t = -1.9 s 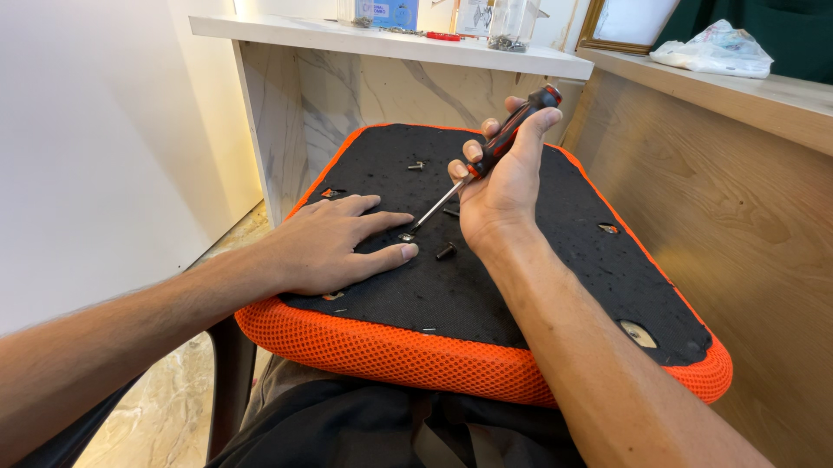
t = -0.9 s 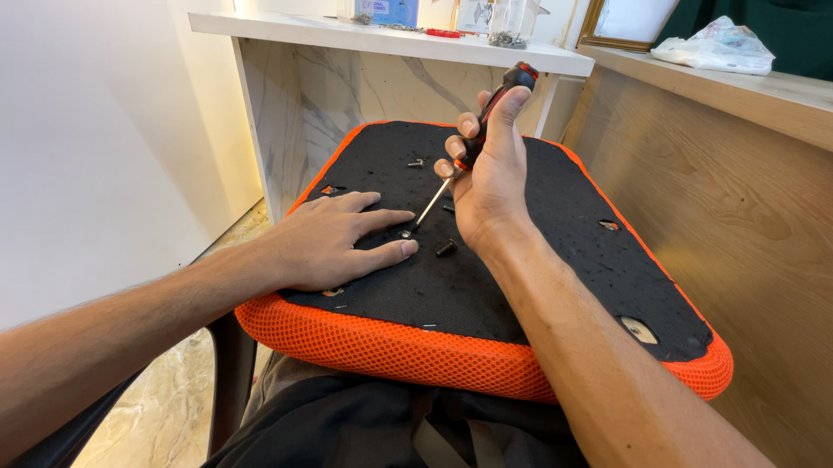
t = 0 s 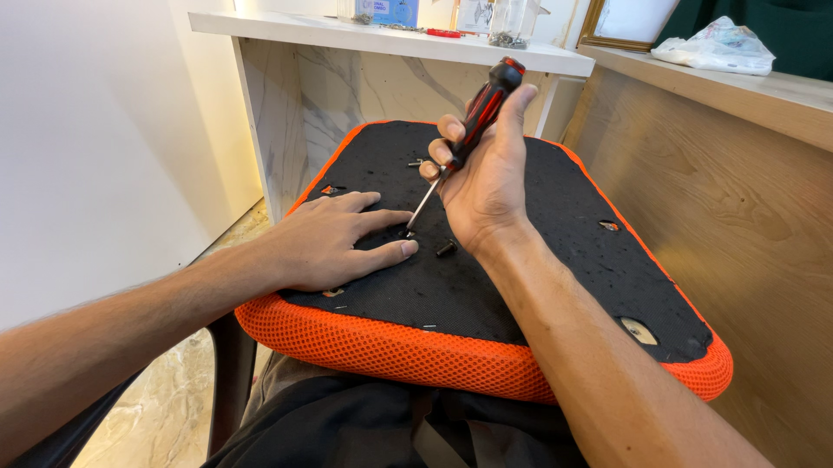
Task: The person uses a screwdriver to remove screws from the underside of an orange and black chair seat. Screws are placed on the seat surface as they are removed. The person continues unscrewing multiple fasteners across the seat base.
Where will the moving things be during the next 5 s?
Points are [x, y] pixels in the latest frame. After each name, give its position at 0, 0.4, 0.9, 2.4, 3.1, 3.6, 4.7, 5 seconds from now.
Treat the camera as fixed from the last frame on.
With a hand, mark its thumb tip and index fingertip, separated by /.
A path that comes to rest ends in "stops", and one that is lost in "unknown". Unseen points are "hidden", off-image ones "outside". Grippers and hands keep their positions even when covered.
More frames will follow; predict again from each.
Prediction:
red and black screwdriver: [467, 139] [466, 144] [472, 138] [490, 193] [483, 192] [483, 192] [513, 190] [516, 212]
left hand: [408, 251]/[403, 216] [408, 251]/[405, 215] [408, 251]/[405, 217] [392, 244]/[400, 229] [402, 242]/[393, 230] [402, 237]/[394, 234] [426, 229]/[438, 209] [436, 233]/[443, 226]
right hand: [537, 93]/[471, 114] [527, 95]/[465, 100] [530, 95]/[472, 92] [542, 147]/[505, 155] [533, 141]/[496, 148] [535, 147]/[497, 149] [524, 160]/[520, 166] [533, 186]/[540, 202]

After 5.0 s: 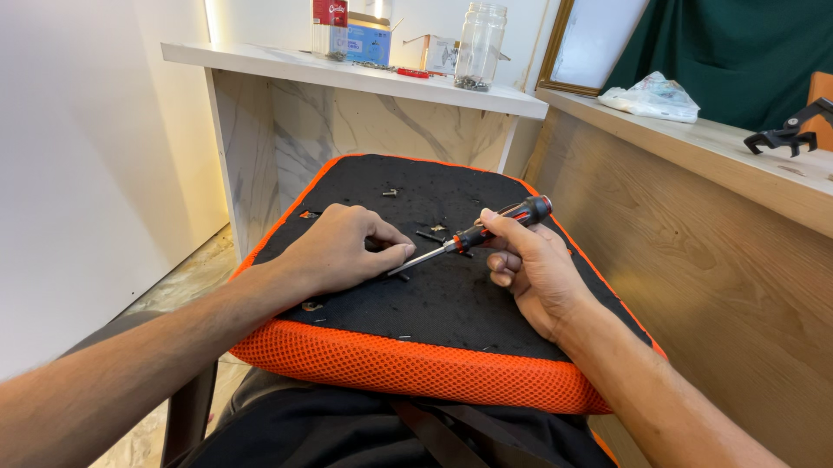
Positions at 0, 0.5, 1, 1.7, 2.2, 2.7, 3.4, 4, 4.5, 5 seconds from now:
red and black screwdriver: [476, 234] [504, 233] [501, 231] stops
right hand: [491, 212]/[497, 226] [532, 206]/[523, 218] [526, 207]/[519, 218] [524, 206]/[520, 217] [522, 203]/[518, 215] [521, 204]/[514, 214] [512, 204]/[508, 215] stops

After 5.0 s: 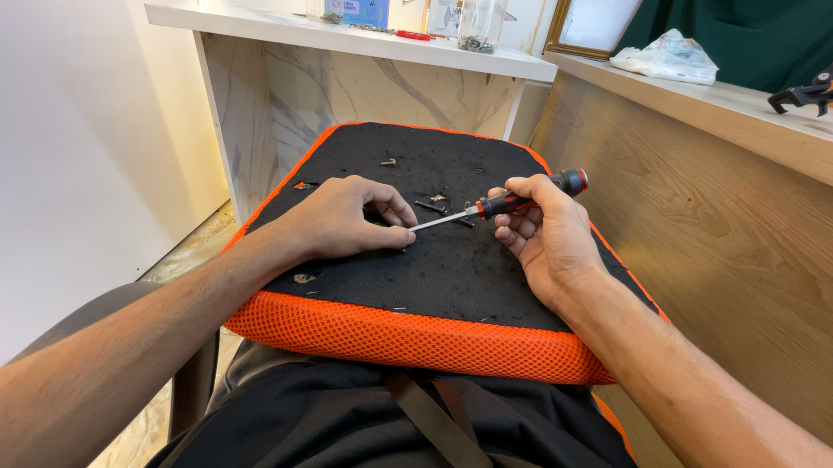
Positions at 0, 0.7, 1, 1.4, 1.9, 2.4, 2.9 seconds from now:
red and black screwdriver: [500, 204] [502, 205] [502, 205] [503, 205] [506, 205] [512, 205] [518, 209]
right hand: [520, 181]/[512, 191] [523, 181]/[520, 190] [524, 178]/[520, 191] [523, 182]/[518, 192] [530, 179]/[523, 190] [534, 179]/[528, 190] [542, 194]/[536, 203]

